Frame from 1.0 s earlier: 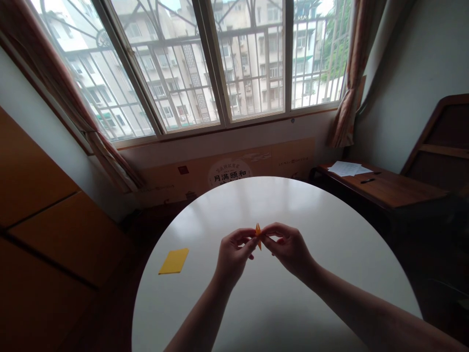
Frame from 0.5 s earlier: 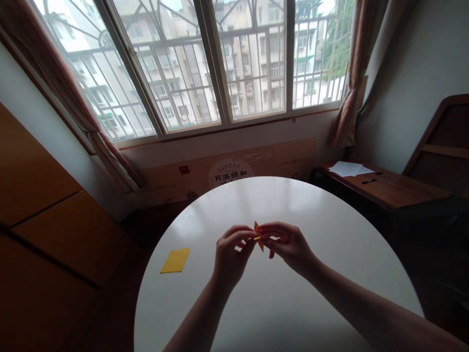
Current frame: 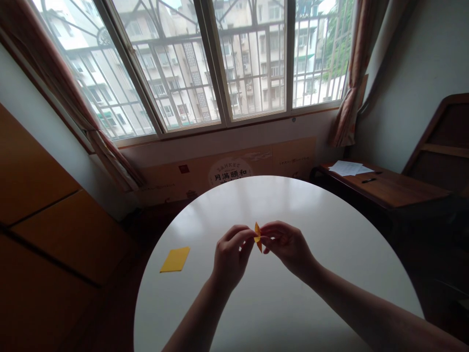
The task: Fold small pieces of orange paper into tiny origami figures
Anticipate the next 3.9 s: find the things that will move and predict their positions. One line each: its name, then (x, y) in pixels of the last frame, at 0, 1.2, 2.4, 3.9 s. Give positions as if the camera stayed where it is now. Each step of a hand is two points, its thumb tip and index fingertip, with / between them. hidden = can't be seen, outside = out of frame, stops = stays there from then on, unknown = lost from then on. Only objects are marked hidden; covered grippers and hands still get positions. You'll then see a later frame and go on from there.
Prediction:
left hand: (251, 237)/(258, 237) (256, 236)/(259, 238) (262, 238)/(261, 236) (263, 240)/(263, 233)

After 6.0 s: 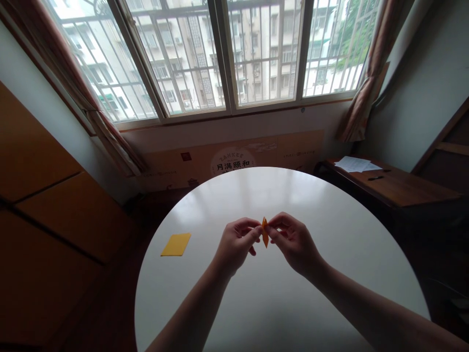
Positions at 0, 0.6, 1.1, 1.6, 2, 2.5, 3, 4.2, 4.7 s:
small orange origami piece: (265, 232) (265, 231) (262, 228) (263, 223) stops
left hand: (267, 228)/(265, 230) (268, 230)/(266, 232) (265, 227)/(263, 230) (265, 227)/(262, 228) (263, 229)/(263, 229) (262, 228)/(260, 221) (263, 227)/(263, 218) (266, 225)/(266, 229) (264, 225)/(263, 227)

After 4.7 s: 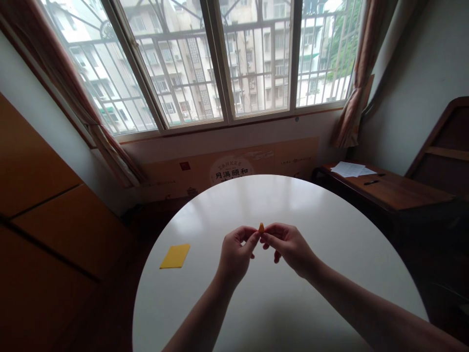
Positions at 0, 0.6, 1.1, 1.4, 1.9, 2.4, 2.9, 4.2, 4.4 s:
small orange origami piece: (262, 229) (261, 229) (250, 227) (252, 229) (248, 227) (246, 226) (245, 225) (249, 224) (260, 230)
left hand: (263, 233)/(262, 236) (264, 231)/(262, 231) (255, 226)/(252, 230) (254, 228)/(252, 232) (249, 225)/(247, 230) (247, 224)/(244, 228) (247, 224)/(244, 228) (251, 225)/(249, 226) (261, 234)/(260, 234)
right hand: (260, 237)/(259, 239) (259, 235)/(259, 238) (256, 246)/(256, 245) (247, 265)/(246, 264) (244, 266)/(243, 261) (242, 269)/(241, 265) (242, 273)/(240, 267) (257, 240)/(260, 241) (261, 238)/(262, 236)

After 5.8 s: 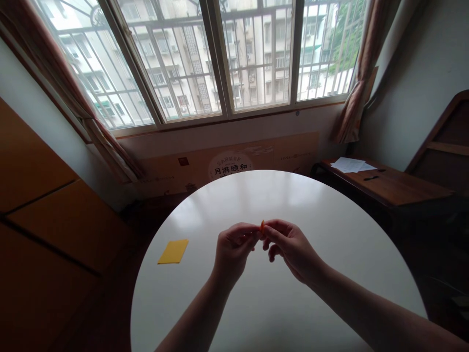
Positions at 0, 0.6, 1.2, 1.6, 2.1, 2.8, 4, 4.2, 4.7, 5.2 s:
left hand: (261, 233)/(263, 232) (258, 242)/(265, 239) (257, 244)/(266, 244) (256, 232)/(246, 239) (261, 231)/(247, 238) (260, 229)/(247, 239) (260, 231)/(252, 232) (257, 229)/(252, 234) (258, 231)/(258, 231) (257, 229)/(256, 227)
right hand: (262, 229)/(260, 233) (264, 241)/(256, 228) (261, 245)/(255, 232) (259, 241)/(263, 232) (260, 238)/(260, 235) (261, 236)/(260, 230) (259, 230)/(257, 234) stops

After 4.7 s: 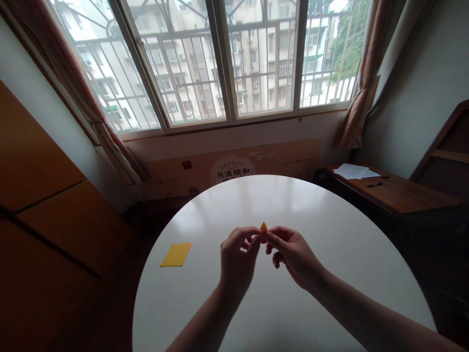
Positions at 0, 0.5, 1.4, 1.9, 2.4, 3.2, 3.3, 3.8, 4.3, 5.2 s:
left hand: (263, 235)/(263, 235) (262, 233)/(261, 232) (262, 234)/(264, 227) (261, 235)/(264, 234) (261, 235)/(263, 239) (254, 241)/(266, 239) (256, 241)/(266, 238) (263, 235)/(256, 229) (262, 233)/(255, 232) (268, 236)/(268, 233)

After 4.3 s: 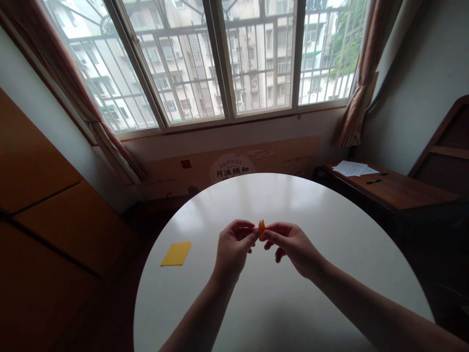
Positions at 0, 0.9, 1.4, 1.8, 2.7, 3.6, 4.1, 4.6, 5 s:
small orange origami piece: (262, 229) (265, 227) (263, 229) (271, 226) (263, 228) (263, 227) (265, 230) stops
left hand: (262, 230)/(254, 229) (268, 234)/(267, 231) (263, 232)/(264, 235) (254, 227)/(256, 229) (265, 236)/(263, 232) (260, 234)/(261, 218) (260, 235)/(264, 234) stops
right hand: (263, 233)/(259, 235) (264, 232)/(263, 237) (262, 236)/(261, 237) (269, 233)/(266, 234) (264, 236)/(264, 232) (264, 234)/(272, 236) (266, 233)/(270, 236) (266, 234)/(272, 234) (269, 228)/(267, 229)

